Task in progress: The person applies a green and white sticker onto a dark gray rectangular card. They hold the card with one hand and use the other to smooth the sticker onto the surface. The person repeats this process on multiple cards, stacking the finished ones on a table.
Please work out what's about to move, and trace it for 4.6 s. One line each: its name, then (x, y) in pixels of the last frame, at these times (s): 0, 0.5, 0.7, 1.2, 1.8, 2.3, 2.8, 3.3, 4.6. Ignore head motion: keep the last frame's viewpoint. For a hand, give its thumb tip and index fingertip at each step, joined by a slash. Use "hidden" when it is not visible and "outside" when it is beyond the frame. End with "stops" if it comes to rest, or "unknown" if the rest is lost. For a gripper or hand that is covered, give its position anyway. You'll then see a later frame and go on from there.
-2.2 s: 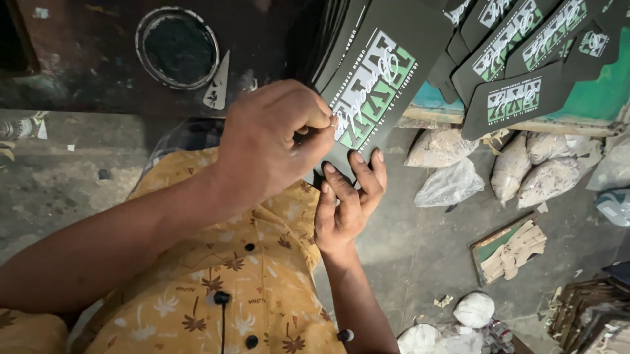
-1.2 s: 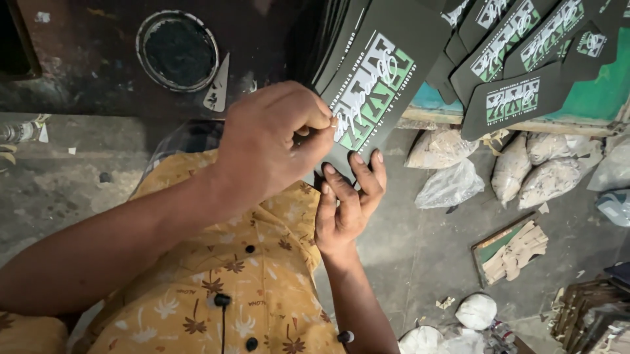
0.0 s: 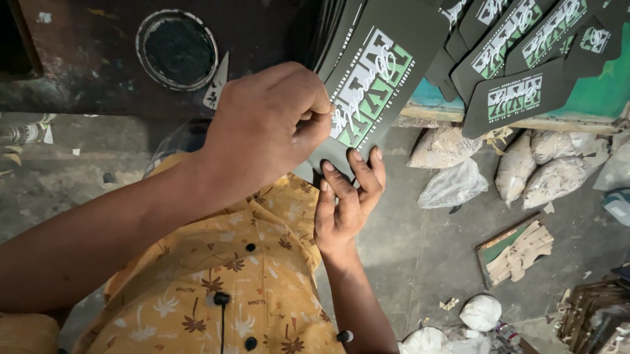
dark gray card with green and white logo: (369, 88) (372, 90) (370, 93) (371, 92) (372, 91) (369, 93) (371, 104) (369, 108) (488, 51)
thin needle-like tool: (333, 108) (335, 108) (331, 105) (336, 108) (336, 109) (333, 105) (342, 104) (349, 103) hidden
left hand: (327, 112)/(314, 113) (328, 108)/(314, 111) (330, 107)/(313, 106) (331, 107)/(313, 109) (329, 107)/(313, 110) (333, 108)/(312, 107) (338, 111)/(323, 108) (342, 108)/(330, 100) unknown
right hand: (326, 181)/(326, 169) (327, 179)/(326, 168) (328, 180)/(327, 170) (326, 180)/(326, 168) (326, 180)/(326, 168) (327, 181)/(327, 169) (338, 193)/(339, 183) (341, 196)/(340, 187) (523, 95)/(514, 96)

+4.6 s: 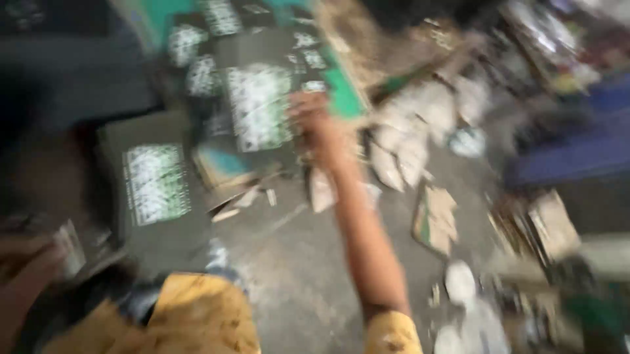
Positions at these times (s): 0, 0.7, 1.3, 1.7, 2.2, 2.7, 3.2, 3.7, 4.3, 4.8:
dark gray card with green and white logo: (262, 106) (292, 44) stops
dark gray card with green and white logo: (156, 184) (197, 161) (259, 125) (272, 128) (226, 173) (227, 175) (218, 175) (211, 182) stops
thin needle-like tool: hidden (97, 249) (84, 246) hidden hidden hidden (88, 216) (157, 184) stops
right hand: (305, 114)/(301, 118) (209, 185)/(223, 172) (272, 148)/(277, 109) (285, 169)/(285, 130) (237, 199)/(237, 165) (238, 200)/(234, 167) (236, 202)/(228, 176) (233, 208)/(217, 184) (230, 208)/(213, 185) (229, 209)/(212, 186)

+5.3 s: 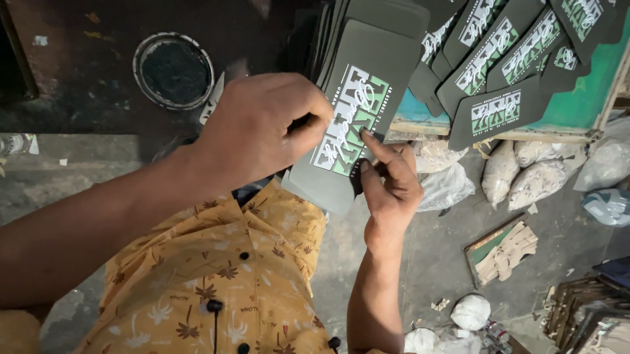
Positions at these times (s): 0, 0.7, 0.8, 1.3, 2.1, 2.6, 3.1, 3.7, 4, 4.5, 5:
dark gray card with green and white logo: (350, 122) (349, 121) (350, 120) (350, 120) (349, 121) (348, 120) (359, 125) (361, 126) (355, 129) (343, 134) (342, 132)
thin needle-like tool: (336, 114) (334, 112) (335, 112) (334, 112) (332, 117) (304, 100) (237, 71) (182, 47) (229, 63) (345, 102) (345, 100)
left hand: (324, 121)/(317, 117) (324, 119)/(316, 115) (324, 120)/(316, 117) (322, 118)/(315, 115) (323, 122)/(313, 119) (287, 99)/(283, 94) (184, 73)/(177, 67) (177, 55)/(171, 51) (193, 59)/(187, 53) (336, 106)/(330, 98) (332, 103)/(327, 101)
right hand: (363, 169)/(368, 136) (363, 168)/(367, 135) (364, 167)/(368, 135) (363, 169)/(367, 135) (362, 168)/(367, 135) (362, 170)/(369, 139) (370, 173)/(375, 145) (373, 174)/(376, 146) (368, 176)/(372, 150) (355, 181)/(358, 153) (355, 182)/(359, 152)

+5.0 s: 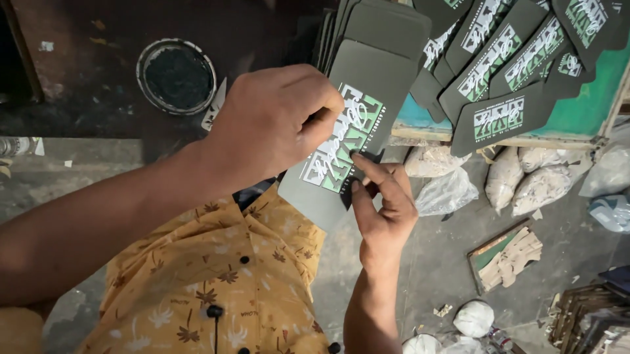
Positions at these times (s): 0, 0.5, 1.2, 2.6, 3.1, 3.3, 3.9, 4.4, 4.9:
dark gray card with green and white logo: (343, 139) (343, 139) (342, 144) (358, 128) (360, 127) (360, 127) (357, 129) (346, 117) (356, 127)
thin needle-like tool: (345, 107) (344, 109) (380, 106) hidden hidden hidden hidden (180, 65) (194, 78)
left hand: (332, 110)/(327, 108) (335, 111)/(327, 109) (368, 110)/(365, 103) (169, 93)/(165, 89) (181, 81)/(175, 77) (179, 75)/(175, 71) (174, 64)/(167, 61) (174, 73)/(167, 65) (186, 90)/(180, 84)
right hand: (355, 188)/(359, 159) (354, 188)/(358, 159) (356, 188)/(359, 160) (371, 175)/(376, 153) (374, 175)/(383, 154) (374, 175)/(384, 153) (373, 176)/(379, 158) (369, 165)/(371, 152) (373, 200)/(379, 182)

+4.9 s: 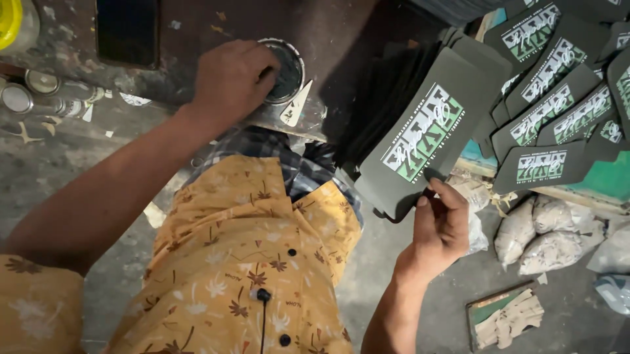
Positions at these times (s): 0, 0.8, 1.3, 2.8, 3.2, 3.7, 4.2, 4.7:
dark gray card with green and white logo: (423, 133) (415, 129) (422, 110) (437, 125) stops
thin needle-like tool: (306, 61) (319, 82) (413, 130) (422, 133) stops
left hand: (273, 73)/(271, 67) (312, 86)/(307, 80) (405, 134)/(404, 128) (411, 135)/(411, 132) stops
right hand: (425, 201)/(436, 185) (386, 203)/(412, 181) (382, 194)/(404, 177) (374, 192)/(384, 182) stops

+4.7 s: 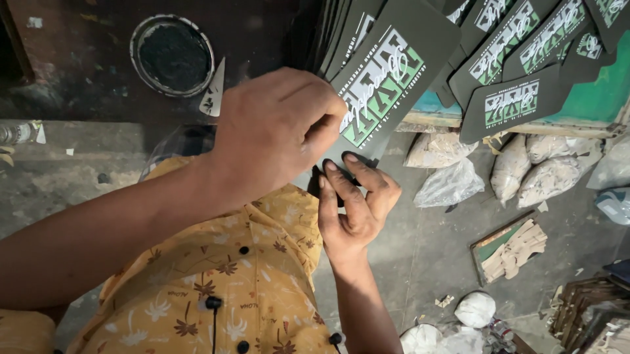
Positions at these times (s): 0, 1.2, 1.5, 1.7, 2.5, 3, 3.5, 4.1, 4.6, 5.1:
dark gray card with green and white logo: (381, 87) (379, 86) (379, 87) (375, 86) (389, 105) (463, 54) (519, 14) stops
thin needle-like tool: (348, 109) (348, 93) (347, 95) (344, 92) (311, 112) (231, 97) hidden hidden hidden hidden
left hand: (337, 111)/(329, 112) (334, 94)/(326, 97) (334, 96)/(326, 97) (332, 97)/(325, 96) (299, 109)/(292, 106) (222, 102)/(214, 93) (172, 65)/(165, 58) (183, 72)/(177, 67) stops
right hand: (322, 178)/(328, 167) (320, 178)/(327, 166) (320, 178)/(327, 166) (321, 178)/(327, 167) (389, 194)/(393, 187) outside (339, 198)/(353, 173) (362, 191)/(356, 173) (359, 193)/(352, 174) (357, 194)/(350, 175)

